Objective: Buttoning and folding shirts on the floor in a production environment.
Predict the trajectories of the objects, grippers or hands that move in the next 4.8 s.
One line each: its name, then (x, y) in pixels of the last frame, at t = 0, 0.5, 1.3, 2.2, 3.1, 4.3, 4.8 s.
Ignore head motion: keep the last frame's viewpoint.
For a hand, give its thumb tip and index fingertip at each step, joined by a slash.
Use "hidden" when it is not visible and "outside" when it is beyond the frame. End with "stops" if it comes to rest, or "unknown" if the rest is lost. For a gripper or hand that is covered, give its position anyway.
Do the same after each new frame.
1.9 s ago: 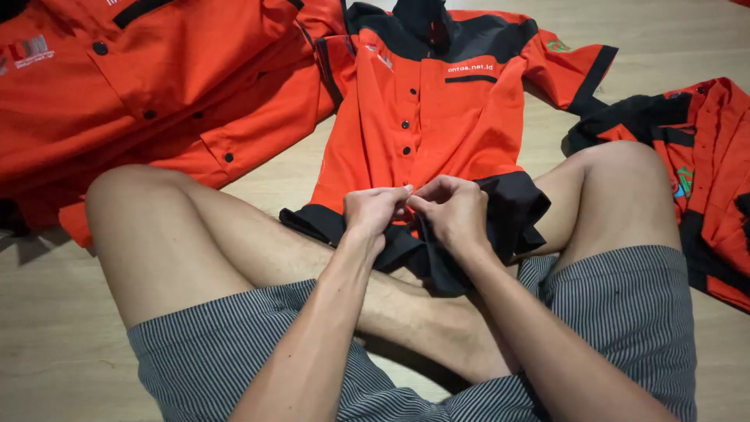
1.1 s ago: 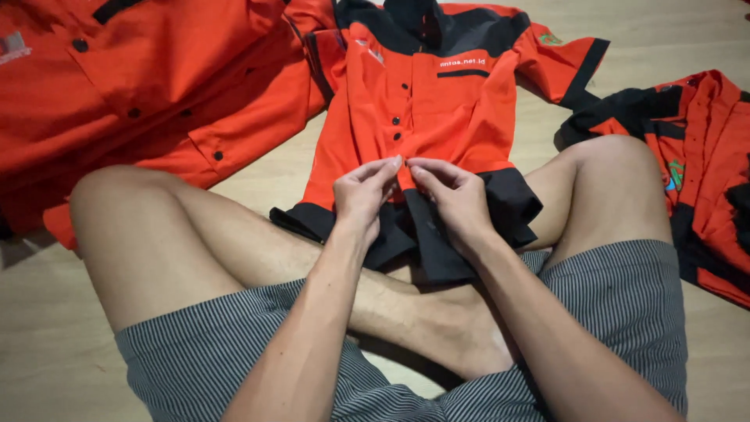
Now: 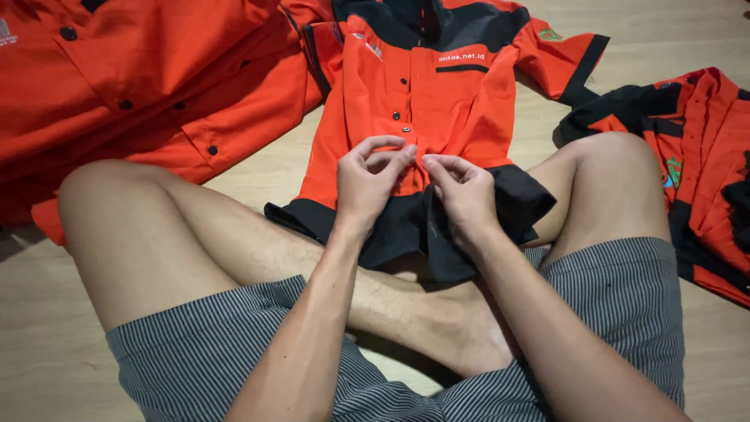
left hand: (414, 151)/(404, 142) (408, 178)/(404, 174) (408, 184)/(405, 179) (406, 176)/(404, 175) (403, 181)/(405, 179) (407, 187)/(397, 180) (292, 174)/(297, 175)
right hand: (425, 160)/(426, 156) (413, 176)/(415, 170) (413, 179)/(415, 177) (410, 177)/(414, 172) (415, 181)/(418, 183) (416, 178)/(419, 182) (450, 214)/(485, 210)

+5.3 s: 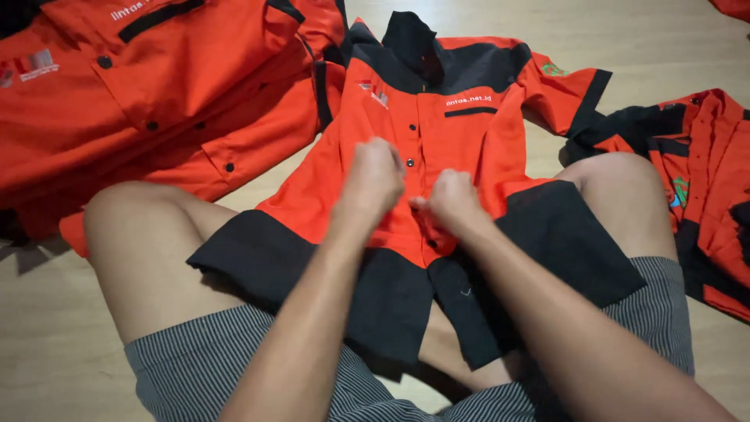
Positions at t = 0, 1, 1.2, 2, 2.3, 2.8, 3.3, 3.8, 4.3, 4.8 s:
left hand: (394, 178)/(399, 177) (414, 199)/(415, 196) (416, 201)/(416, 196) (420, 190)/(417, 185) (419, 186)/(418, 180) (424, 188)/(422, 181) (424, 189)/(421, 181) (422, 191)/(420, 186) (421, 186)/(421, 179) (421, 188)/(422, 178)
right hand: (415, 204)/(443, 190) (429, 210)/(444, 209) (435, 205)/(437, 205) (443, 187)/(443, 188) (441, 188)/(441, 176) (431, 196)/(437, 180) (428, 196)/(434, 177) (424, 200)/(426, 176) (433, 189)/(445, 166) (431, 189)/(433, 182)

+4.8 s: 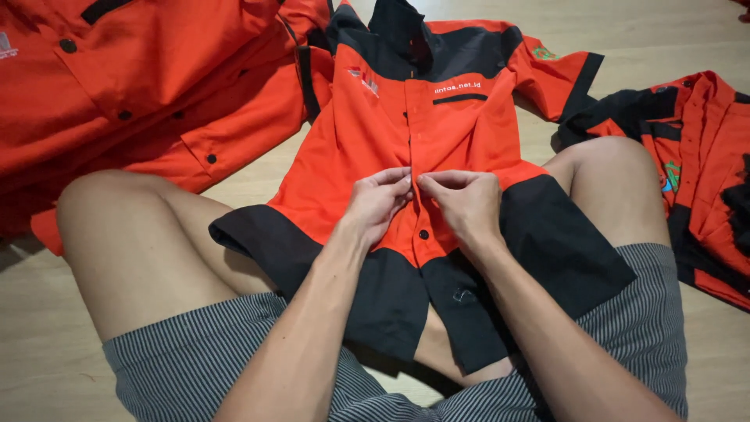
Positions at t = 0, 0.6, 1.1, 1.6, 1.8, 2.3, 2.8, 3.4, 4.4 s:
orange and black short-sleeved shirt: (420, 157) (418, 159) (419, 161) (417, 160) (418, 159) (419, 163) (407, 190) (412, 204) (413, 203)
left hand: (412, 181)/(412, 170) (417, 178)/(413, 176) (420, 187)/(415, 180) (408, 189)/(408, 178) (410, 184)/(409, 172) (382, 205)/(351, 176) (290, 162)/(285, 195) (405, 193)/(404, 193) (410, 174)/(409, 174)
right hand: (421, 181)/(423, 174) (420, 186)/(421, 180) (422, 190)/(422, 186) (417, 193)/(420, 188) (425, 187)/(421, 181) (427, 213)/(439, 187) (449, 220)/(447, 184) (418, 188)/(423, 182) (412, 178)/(420, 164)

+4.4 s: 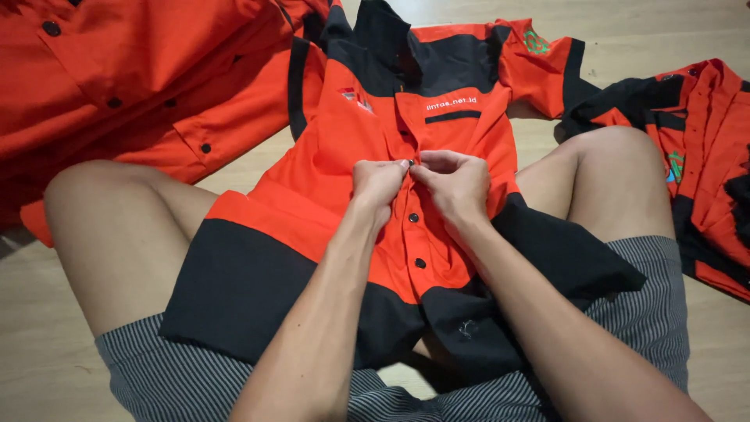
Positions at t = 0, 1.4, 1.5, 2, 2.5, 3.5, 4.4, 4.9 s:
orange and black short-sleeved shirt: (412, 195) (412, 197) (412, 197) (413, 196) (412, 202) (406, 195) (395, 210) (404, 211)
left hand: (409, 164)/(409, 164) (407, 161)/(406, 165) (407, 160)/(405, 163) (408, 156)/(403, 154) (405, 171)/(404, 159) (391, 181)/(380, 164) (384, 172)/(383, 149) (382, 173)/(385, 173)
right hand: (411, 169)/(419, 154) (402, 173)/(418, 154) (403, 173)/(419, 153) (410, 165)/(414, 157) (415, 172)/(417, 169) (425, 169)/(417, 159) (390, 171)/(415, 151) (418, 165)/(416, 165)

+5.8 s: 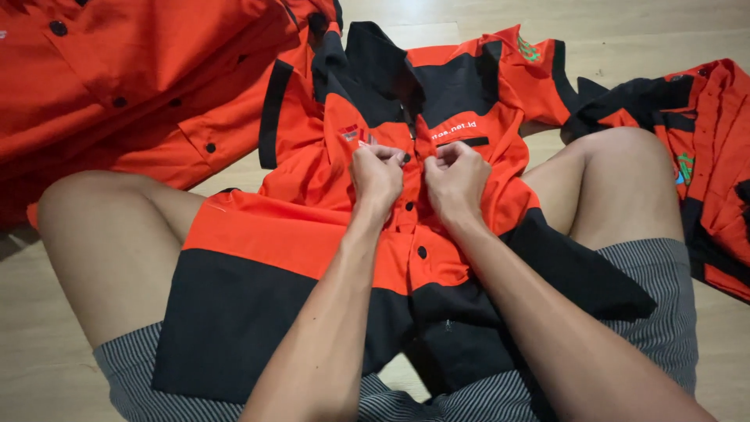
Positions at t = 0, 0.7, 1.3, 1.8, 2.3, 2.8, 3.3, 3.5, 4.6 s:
left hand: (398, 157)/(403, 155) (404, 160)/(408, 155) (406, 160)/(408, 155) (405, 156)/(407, 150) (412, 153)/(413, 156) (415, 158)/(403, 155) (415, 150)/(407, 147) (419, 155)/(411, 149) (402, 177)/(363, 146)
right hand: (431, 160)/(429, 155) (415, 163)/(418, 154) (416, 164)/(414, 157) (415, 159)/(412, 153) (413, 166)/(416, 162) (413, 169)/(410, 164) (425, 161)/(423, 157) (426, 160)/(423, 158) (421, 189)/(431, 158)

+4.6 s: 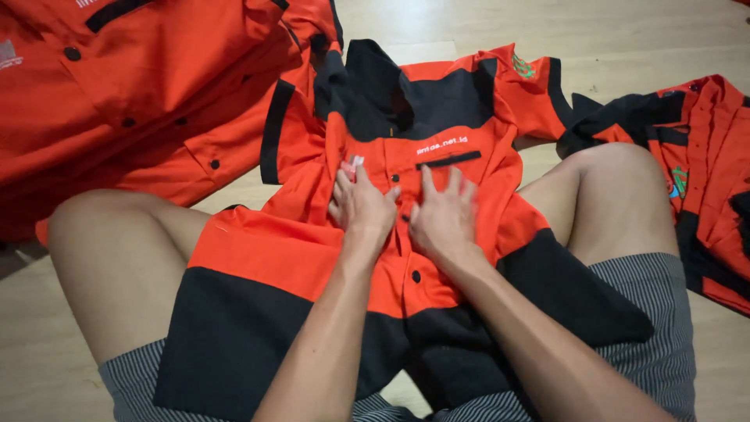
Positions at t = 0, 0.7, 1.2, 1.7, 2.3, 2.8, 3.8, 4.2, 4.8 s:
orange and black short-sleeved shirt: (404, 225) (398, 243) (408, 242) stops
left hand: (399, 192)/(361, 162) (367, 186)/(375, 171) (395, 186)/(397, 178) (395, 174)/(397, 168) (397, 173)/(397, 166) (397, 172)/(397, 165) (397, 170)/(399, 167) (395, 172)/(391, 169) (395, 175)/(393, 170)
right hand: (418, 204)/(428, 173) (388, 181)/(404, 173) (413, 179)/(411, 177) (406, 177)/(409, 169) (402, 180)/(405, 170) (403, 179)/(407, 170) (403, 181)/(405, 175) (397, 182)/(400, 178) (403, 185)/(403, 177)

